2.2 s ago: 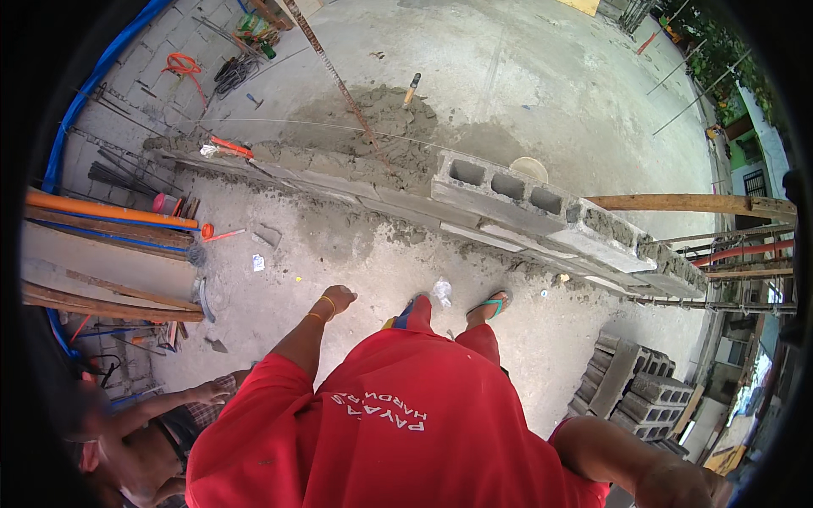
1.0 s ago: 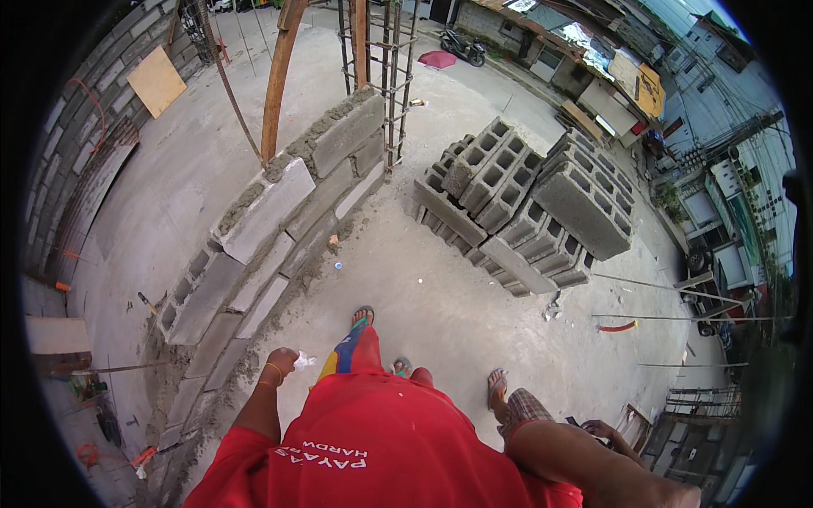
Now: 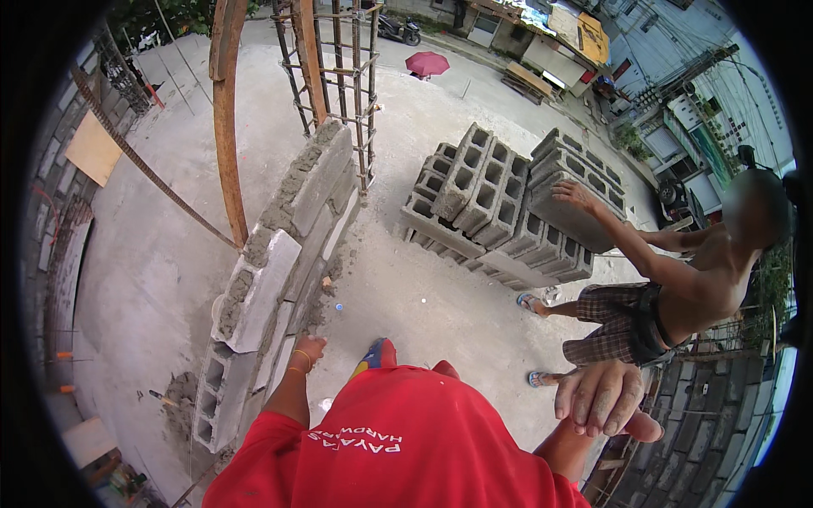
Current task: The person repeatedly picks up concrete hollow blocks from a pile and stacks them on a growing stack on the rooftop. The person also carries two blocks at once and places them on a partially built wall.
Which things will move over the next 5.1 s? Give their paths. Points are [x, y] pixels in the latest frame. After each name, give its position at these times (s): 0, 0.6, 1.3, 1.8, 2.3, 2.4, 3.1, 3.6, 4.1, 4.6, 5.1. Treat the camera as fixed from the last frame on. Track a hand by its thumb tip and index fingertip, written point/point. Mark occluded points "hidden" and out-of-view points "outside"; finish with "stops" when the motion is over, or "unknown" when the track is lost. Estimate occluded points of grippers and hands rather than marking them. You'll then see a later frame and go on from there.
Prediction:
gray concrete hollow block: [583, 174] [583, 174] [583, 174] [583, 174] [583, 174] [583, 174] [591, 182] [592, 185] [577, 186] [582, 191] [590, 193]
left hand: [324, 342]/[323, 343] [325, 352]/[322, 346] [375, 272]/[375, 266] [420, 205]/[413, 207] [355, 237]/[348, 241] [347, 240]/[340, 246] [320, 167]/[316, 170] [394, 132]/[388, 136] [409, 125]/[404, 129] [442, 99]/[438, 101] [568, 149]/[576, 150]
right hand: [656, 425]/[607, 434] [508, 393]/[509, 403] [497, 386]/[498, 391] [488, 376]/[483, 383] [528, 289]/[527, 296] [541, 247]/[540, 254] [557, 169]/[564, 195] [558, 169]/[560, 194] [564, 192]/[561, 204] [557, 196]/[554, 205] [551, 197]/[552, 205]

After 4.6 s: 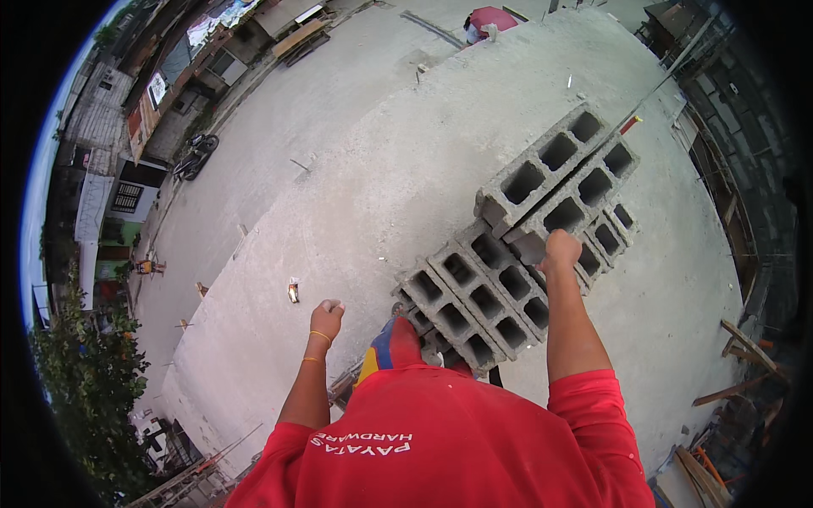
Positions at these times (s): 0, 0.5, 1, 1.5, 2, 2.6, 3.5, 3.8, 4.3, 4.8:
gray concrete hollow block: [578, 203] [588, 200] [583, 196] [586, 195] [520, 269] [495, 268] [495, 279] [515, 263] [439, 265] [290, 235]
gray concrete hollow block: [544, 165] [544, 165] [560, 152] [558, 152] [557, 155] [561, 153] [552, 168] [549, 167] [550, 169] [555, 163]
left hand: [341, 303]/[338, 301] [530, 211]/[537, 190] [529, 215]/[532, 189] [523, 210]/[529, 188] [525, 221]/[537, 196] [531, 214]/[536, 192] [485, 230]/[490, 219] [488, 219]/[487, 219] [483, 227]/[487, 216] [490, 219]/[504, 207]
right hand: [555, 231]/[558, 233] [556, 250]/[560, 245] [544, 251]/[551, 247] [554, 245]/[560, 248] [459, 321]/[477, 319] [443, 305]/[464, 324] [413, 293]/[428, 307] [429, 283]/[446, 305] [317, 261]/[323, 307] [277, 221]/[270, 238]

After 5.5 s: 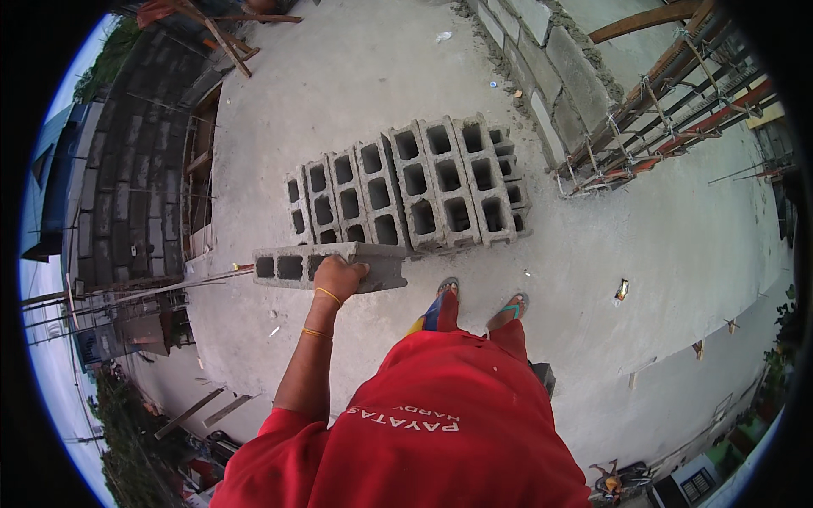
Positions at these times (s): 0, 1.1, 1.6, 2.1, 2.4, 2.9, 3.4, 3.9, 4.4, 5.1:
gray concrete hollow block: [542, 378] [613, 376] [676, 342] [718, 290] [732, 249] [739, 158] [708, 79] [674, 22] outside outside
gray concrete hollow block: [324, 268] [464, 302] [573, 255] [631, 216] [651, 202] [664, 159] [650, 84] [624, 37] outside outside
left hand: [363, 267]/[345, 270] [447, 308]/[441, 304] [570, 254]/[559, 258] [634, 214]/[622, 217] [656, 202]/[645, 207] [669, 157]/[661, 165] [655, 81]/[651, 88] [627, 31]/[625, 40] outside outside
right hand: [530, 406]/[539, 406] [581, 400]/[588, 401] [650, 372]/[654, 376] [698, 315]/[700, 320] [717, 278]/[718, 282] [728, 180]/[730, 183] [713, 109]/[715, 111] [691, 50]/[693, 51] [656, 8]/[658, 10] outside

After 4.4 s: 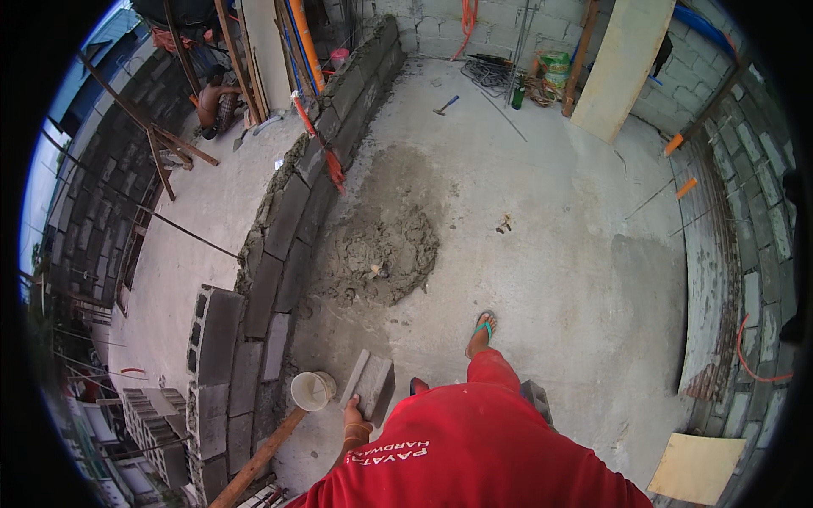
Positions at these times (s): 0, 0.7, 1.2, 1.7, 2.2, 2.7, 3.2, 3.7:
gray concrete hollow block: [536, 401] [565, 210] [538, 114] [514, 83] [506, 77] [497, 78] [503, 91] [494, 77]
gray concrete hollow block: [370, 386] [426, 234] [443, 127] [468, 94] [475, 98] stops
left hand: [356, 394]/[359, 392] [417, 232]/[418, 241] [438, 119]/[438, 129] [463, 87]/[462, 94] [471, 91]/[470, 98] [476, 101]/[468, 113] [472, 168]/[469, 183] [533, 241]/[535, 247]
right hand: [535, 431]/[543, 429] [574, 263]/[582, 264] [551, 148]/[555, 149] [522, 110]/[523, 112] [506, 99]/[507, 102] [494, 85]/[500, 89] [506, 92]/[508, 94] [499, 106]/[500, 110]

